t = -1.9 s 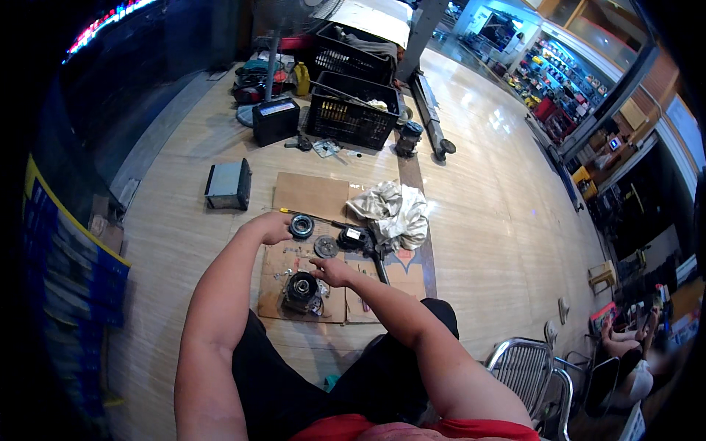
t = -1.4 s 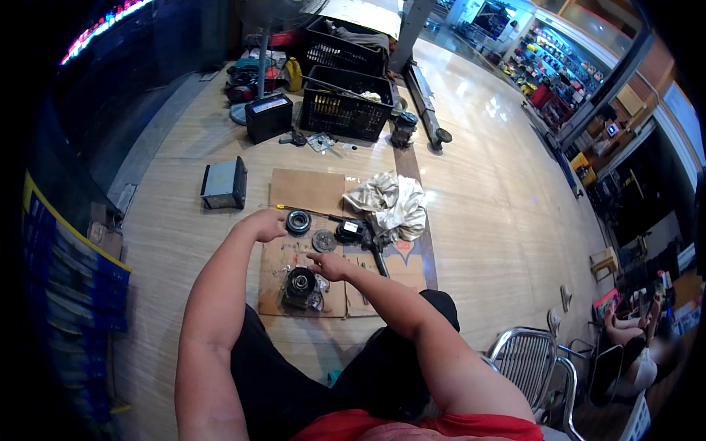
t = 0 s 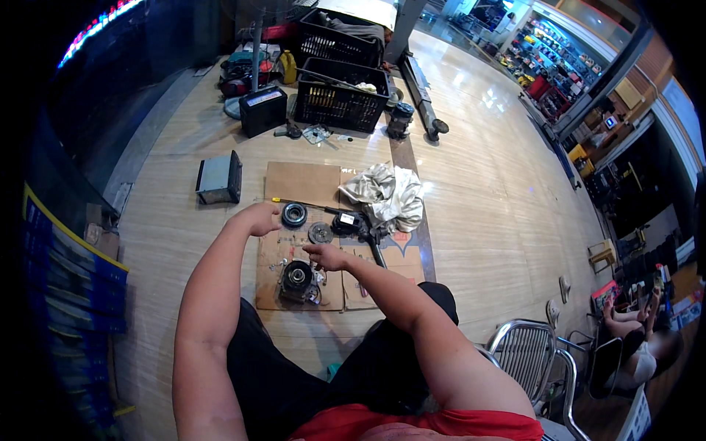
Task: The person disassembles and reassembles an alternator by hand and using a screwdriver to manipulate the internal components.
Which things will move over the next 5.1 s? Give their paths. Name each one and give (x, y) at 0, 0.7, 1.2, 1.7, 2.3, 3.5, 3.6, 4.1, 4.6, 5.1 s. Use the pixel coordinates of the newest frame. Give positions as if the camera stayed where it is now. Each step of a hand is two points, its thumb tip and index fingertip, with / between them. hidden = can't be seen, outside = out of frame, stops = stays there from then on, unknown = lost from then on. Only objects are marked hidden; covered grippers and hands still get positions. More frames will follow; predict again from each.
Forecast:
small thin metal screwdriver: (313, 266) (315, 254) (314, 254) (314, 249) (313, 250) (312, 260) (313, 261) (311, 259) (314, 255) (314, 252)
right hand: (309, 259)/(304, 250) (311, 247)/(310, 248) (309, 255)/(309, 242) (311, 256)/(311, 239) (316, 235)/(309, 242) (318, 256)/(305, 247) (316, 257)/(307, 251) (310, 253)/(308, 247) stops

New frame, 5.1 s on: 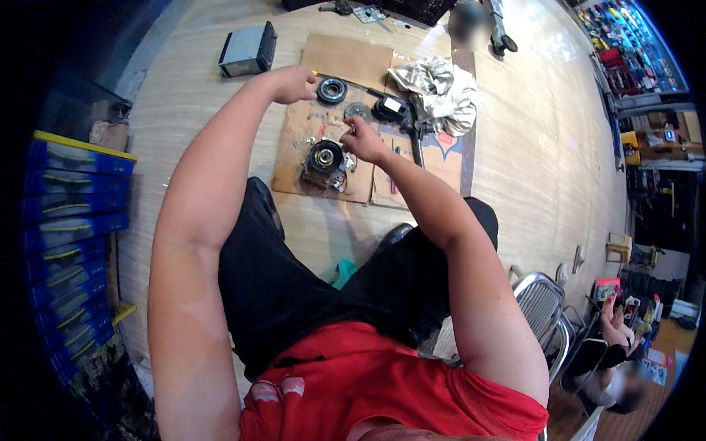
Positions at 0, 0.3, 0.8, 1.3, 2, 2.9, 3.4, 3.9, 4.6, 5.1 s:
right hand: (344, 137)/(346, 124) (347, 141)/(349, 124) (351, 143)/(342, 124) (345, 141)/(339, 134) (344, 142)/(336, 136) (343, 141)/(334, 135) (347, 142)/(339, 136) stops

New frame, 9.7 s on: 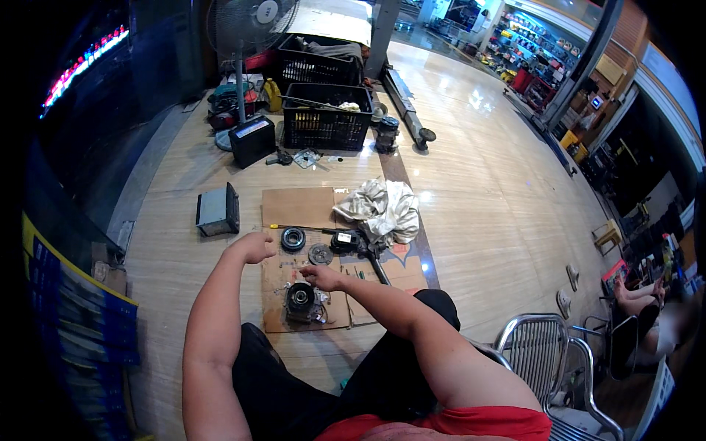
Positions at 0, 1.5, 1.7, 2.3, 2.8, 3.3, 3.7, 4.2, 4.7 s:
right hand: (307, 279)/(300, 274) (310, 280)/(306, 279) (307, 277)/(306, 274) (308, 271)/(305, 263) (310, 274)/(300, 264) (312, 279)/(305, 276) (303, 277)/(305, 273) (304, 275)/(305, 270) (310, 275)/(309, 263)

